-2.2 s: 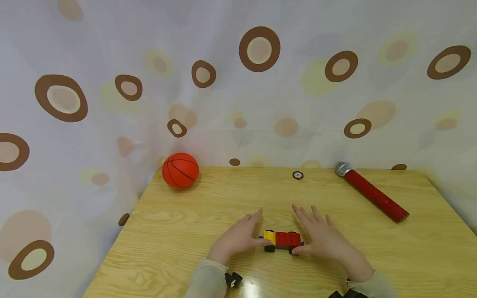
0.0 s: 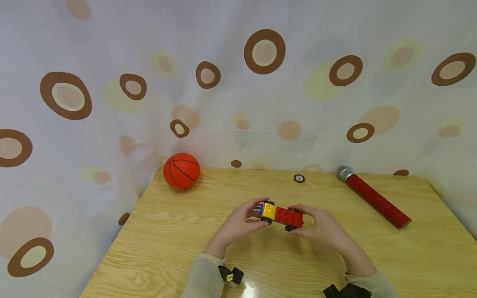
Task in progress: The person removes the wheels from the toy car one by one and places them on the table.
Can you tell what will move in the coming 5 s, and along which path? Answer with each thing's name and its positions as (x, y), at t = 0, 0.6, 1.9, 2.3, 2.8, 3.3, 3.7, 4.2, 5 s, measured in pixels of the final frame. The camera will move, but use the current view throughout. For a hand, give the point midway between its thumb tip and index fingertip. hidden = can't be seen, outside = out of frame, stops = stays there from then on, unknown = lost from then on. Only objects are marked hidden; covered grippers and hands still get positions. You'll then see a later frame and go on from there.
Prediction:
red, yellow and blue toy car: (280, 215) (278, 204) (267, 206) (266, 206) (268, 209) (268, 212) (269, 214) (268, 217) (270, 219)
black toy wheel: (291, 209) (292, 201) (283, 207) (282, 207) (283, 213) (283, 216) (284, 220) (283, 222) (285, 228)
black toy wheel: (270, 203) (269, 190) (262, 190) (262, 190) (267, 193) (269, 196) (271, 199) (271, 201) (272, 203)
left hand: (273, 208) (269, 197) (269, 197) (265, 197) (268, 200) (269, 200) (271, 203) stops
right hand: (292, 216) (291, 206) (281, 213) (286, 205) (287, 208) (284, 212) (284, 217) (285, 219) (286, 227)

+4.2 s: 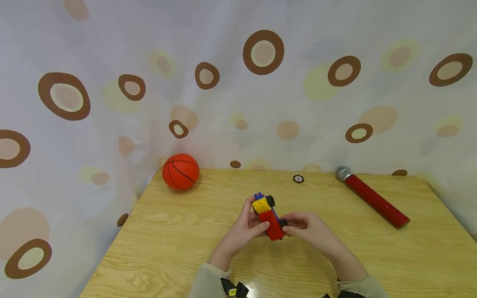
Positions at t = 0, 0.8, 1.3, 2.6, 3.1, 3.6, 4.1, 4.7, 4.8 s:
red, yellow and blue toy car: (268, 217) (269, 220) (271, 222) (272, 222) (271, 221) (264, 217) (258, 215) stops
black toy wheel: (282, 223) (284, 228) (285, 231) (286, 233) (285, 233) (290, 225) (290, 223) (292, 222) (295, 223)
black toy wheel: (271, 201) (272, 203) (274, 205) (275, 206) (275, 206) (268, 202) (260, 200) stops
right hand: (284, 219) (286, 227) (288, 229) (285, 232) (282, 231) (290, 230) (293, 221) (289, 216) (289, 214)

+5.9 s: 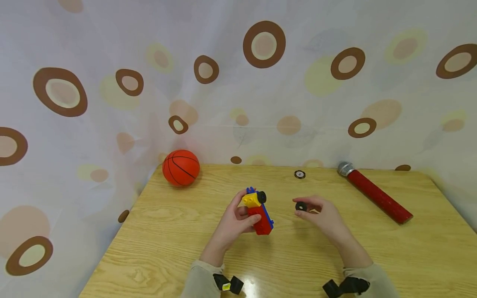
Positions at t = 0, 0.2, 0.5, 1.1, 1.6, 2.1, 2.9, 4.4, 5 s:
red, yellow and blue toy car: (259, 212) (259, 212) (258, 212) (258, 212) (258, 212) (258, 213) (259, 214) (273, 219) (272, 223)
black toy wheel: (301, 206) (302, 205) (300, 204) (291, 207) (285, 211) (285, 214) (285, 214) (286, 215) hidden
black toy wheel: (262, 197) (261, 197) (262, 197) (261, 198) (262, 199) (262, 198) (263, 199) (279, 204) (279, 209)
left hand: (262, 199) (262, 199) (262, 199) (261, 199) (261, 200) (262, 200) (263, 201) (277, 205) (276, 209)
right hand: (296, 203) (298, 201) (297, 199) (291, 205) (288, 209) (288, 211) (289, 209) (285, 197) (281, 203)

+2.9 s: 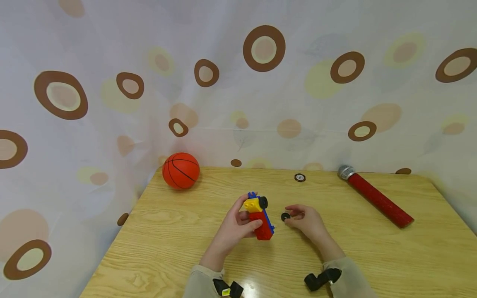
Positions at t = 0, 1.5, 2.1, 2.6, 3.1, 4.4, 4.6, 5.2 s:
red, yellow and blue toy car: (259, 217) (273, 222) (272, 226) (271, 230) (272, 233) (273, 238) (274, 238) (277, 239)
black toy wheel: (263, 202) (279, 207) (279, 212) (279, 217) (280, 220) (283, 224) stops
left hand: (263, 204) (277, 208) (276, 212) (276, 214) (278, 216) (279, 221) stops
right hand: (289, 212) (285, 200) (281, 206) (281, 214) (283, 219) (285, 226) stops

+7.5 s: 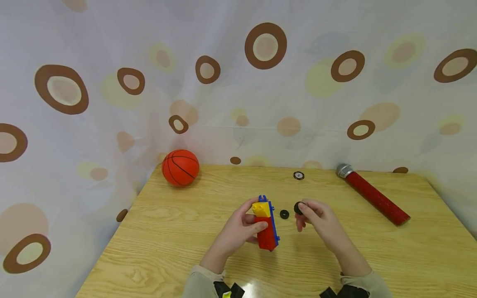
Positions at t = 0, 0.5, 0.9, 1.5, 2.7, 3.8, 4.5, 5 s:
black toy wheel: (299, 208) (302, 209) (306, 207) (311, 206) (315, 210) (307, 214) stops
right hand: (301, 209) (300, 205) (305, 199) (311, 204) (314, 208) (309, 211) stops

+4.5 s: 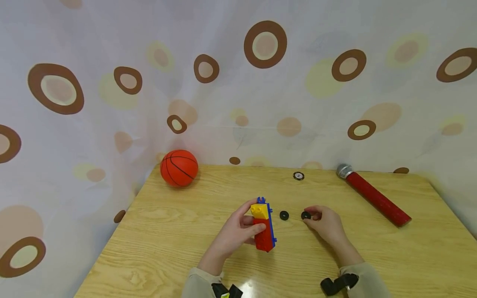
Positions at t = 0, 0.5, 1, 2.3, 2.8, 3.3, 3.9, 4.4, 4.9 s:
red, yellow and blue toy car: (263, 225) (263, 225) (263, 224) (266, 222) (270, 226) (271, 228) (272, 226) stops
left hand: (268, 208) (269, 208) (268, 208) (271, 207) (277, 210) (278, 216) (278, 220) stops
right hand: (308, 213) (308, 212) (311, 208) (291, 199) (287, 204) (280, 208) (282, 211) stops

